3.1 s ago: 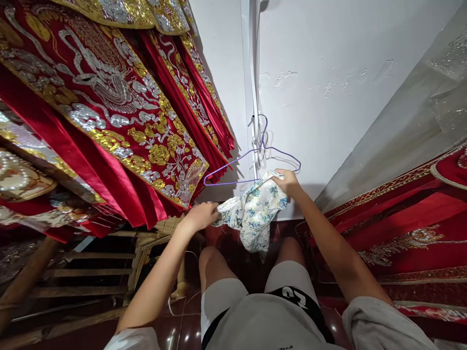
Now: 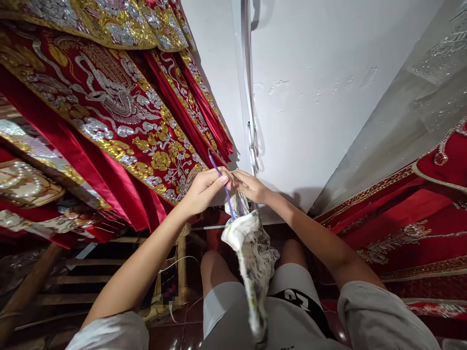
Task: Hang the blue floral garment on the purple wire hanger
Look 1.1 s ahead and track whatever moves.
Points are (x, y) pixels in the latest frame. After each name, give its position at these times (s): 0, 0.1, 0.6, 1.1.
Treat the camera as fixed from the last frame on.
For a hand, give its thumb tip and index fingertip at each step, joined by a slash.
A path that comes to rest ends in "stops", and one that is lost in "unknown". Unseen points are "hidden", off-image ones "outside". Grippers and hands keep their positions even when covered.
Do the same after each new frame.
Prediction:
blue floral garment: (250, 255) (239, 259) (251, 206) (258, 201)
purple wire hanger: (228, 194) (221, 191) (247, 151) (252, 159)
left hand: (230, 178)/(229, 191) (227, 170)/(227, 183) (232, 148)/(240, 143) (240, 181)/(226, 175)
right hand: (233, 183)/(227, 185) (233, 179)/(229, 181) (262, 143)/(259, 146) (275, 178)/(275, 173)

